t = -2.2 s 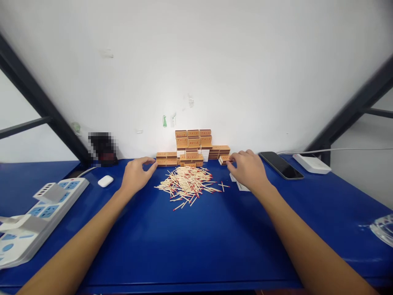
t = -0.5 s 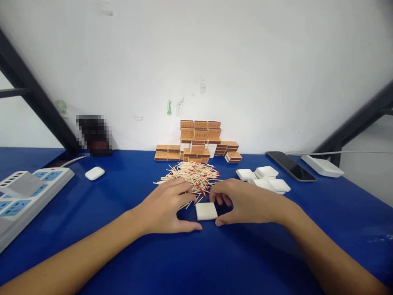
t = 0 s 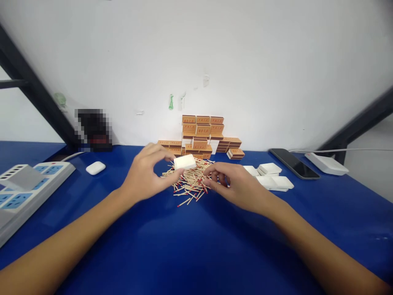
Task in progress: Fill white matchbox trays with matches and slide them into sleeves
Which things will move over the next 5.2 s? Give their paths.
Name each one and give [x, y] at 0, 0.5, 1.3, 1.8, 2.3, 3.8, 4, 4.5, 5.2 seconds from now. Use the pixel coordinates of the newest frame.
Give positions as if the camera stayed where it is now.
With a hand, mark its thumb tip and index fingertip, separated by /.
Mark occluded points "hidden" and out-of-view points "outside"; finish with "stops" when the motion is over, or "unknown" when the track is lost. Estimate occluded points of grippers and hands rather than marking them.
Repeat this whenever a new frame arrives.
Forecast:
white matchbox tray: [185, 162] [187, 166] [188, 169] [188, 171] [189, 170] [189, 171] [189, 171] [191, 176] [197, 195]
red-tipped wooden match: [184, 202] [188, 208] [202, 211] [202, 211] [202, 211] [202, 211] [202, 211] [202, 213] [199, 215]
red-tipped wooden match: hidden hidden [208, 201] [208, 202] [208, 202] [199, 209] [201, 209] [204, 206] [209, 203]
left hand: [185, 173]/[181, 166] [184, 173]/[179, 168] [186, 176]/[179, 171] [186, 177]/[180, 172] [187, 178]/[179, 172] [187, 178]/[180, 173] [186, 177]/[180, 172] [189, 182]/[184, 175] [197, 200]/[194, 191]
right hand: [205, 184]/[205, 180] [189, 206]/[190, 208] [205, 184]/[207, 190] [203, 195]/[207, 201] [210, 201]/[210, 207] [203, 205]/[207, 209] [206, 205]/[210, 211] [202, 211]/[209, 215] [202, 192]/[206, 198]

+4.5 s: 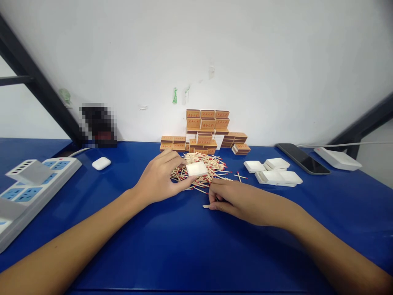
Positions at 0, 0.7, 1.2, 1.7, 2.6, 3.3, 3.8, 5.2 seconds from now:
white matchbox tray: [197, 170] [203, 188] [201, 205] [201, 205] [202, 199] [202, 200] [203, 201] [207, 209]
left hand: [195, 176]/[189, 169] [203, 194]/[200, 185] [195, 214]/[189, 201] [196, 214]/[189, 200] [198, 209]/[192, 197] [199, 209]/[193, 198] [201, 209]/[192, 200] [201, 220]/[194, 206]
right hand: [208, 205]/[215, 209] [208, 185]/[212, 191] [218, 192]/[215, 199] [217, 194]/[221, 199] [208, 195]/[209, 199] [206, 199]/[206, 202] [207, 201]/[212, 204] [205, 191]/[210, 195]

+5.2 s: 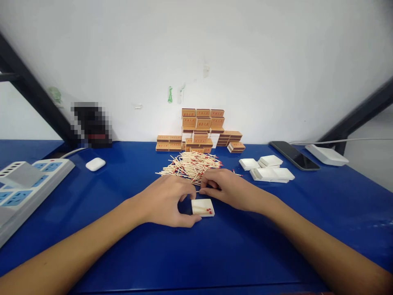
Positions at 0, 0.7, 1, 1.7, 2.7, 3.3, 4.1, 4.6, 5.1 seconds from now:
white matchbox tray: [203, 207] [202, 195] stops
red-tipped wooden match: hidden hidden hidden [230, 177] [208, 173] [197, 196] hidden hidden hidden
left hand: [197, 218]/[190, 205] [198, 203]/[191, 194] [198, 201]/[190, 194] [200, 207]/[192, 196] [199, 207]/[192, 196] [198, 205]/[189, 197] [190, 200]/[186, 203] [194, 190]/[192, 191] [194, 190]/[189, 193]
right hand: [201, 189]/[206, 193] [207, 190]/[210, 196] [205, 193]/[208, 198] [229, 173]/[234, 174] [208, 175]/[214, 182] [203, 196]/[205, 197] [216, 172]/[218, 176] [219, 169]/[220, 173] [218, 168]/[220, 172]

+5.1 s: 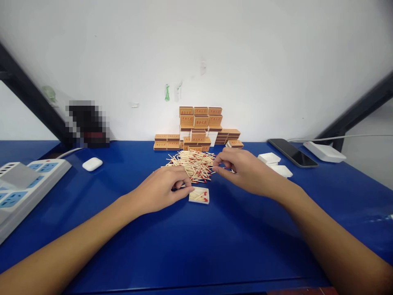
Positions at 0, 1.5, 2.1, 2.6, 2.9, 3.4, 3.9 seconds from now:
red-tipped wooden match: [232, 173] [232, 173] [235, 175] [221, 167] [209, 173] hidden hidden
left hand: [192, 189]/[187, 192] [199, 199]/[199, 197] [197, 206]/[202, 192] [198, 206]/[199, 193] [199, 205]/[196, 193] [201, 210]/[199, 190] [204, 217]/[200, 183]
right hand: [216, 167]/[218, 171] [224, 161]/[226, 165] [230, 173]/[239, 174] [224, 168]/[230, 172] [208, 177]/[215, 181] [207, 188]/[208, 189] [223, 166]/[225, 169]

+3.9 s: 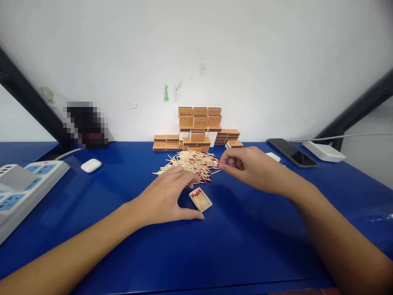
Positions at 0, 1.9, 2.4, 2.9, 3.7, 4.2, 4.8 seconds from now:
left hand: [204, 218]/[200, 184] [195, 205]/[202, 179] stops

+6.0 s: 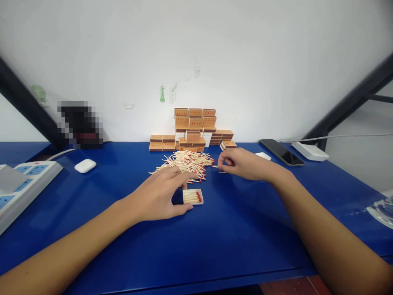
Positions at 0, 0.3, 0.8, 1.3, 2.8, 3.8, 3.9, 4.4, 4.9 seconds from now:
left hand: [190, 205]/[199, 178] [191, 205]/[199, 178] [190, 204]/[199, 178] [190, 205]/[199, 178] [192, 205]/[195, 179] [188, 205]/[181, 195] [188, 205]/[181, 195] [188, 203]/[185, 195] [176, 189]/[172, 186]
right hand: [221, 167]/[224, 170] [230, 171]/[230, 173] [226, 178]/[230, 178] [219, 180]/[226, 182] [213, 168]/[220, 176] [193, 195]/[196, 199] [195, 193]/[195, 196] [193, 198]/[195, 201] [197, 179]/[196, 182]

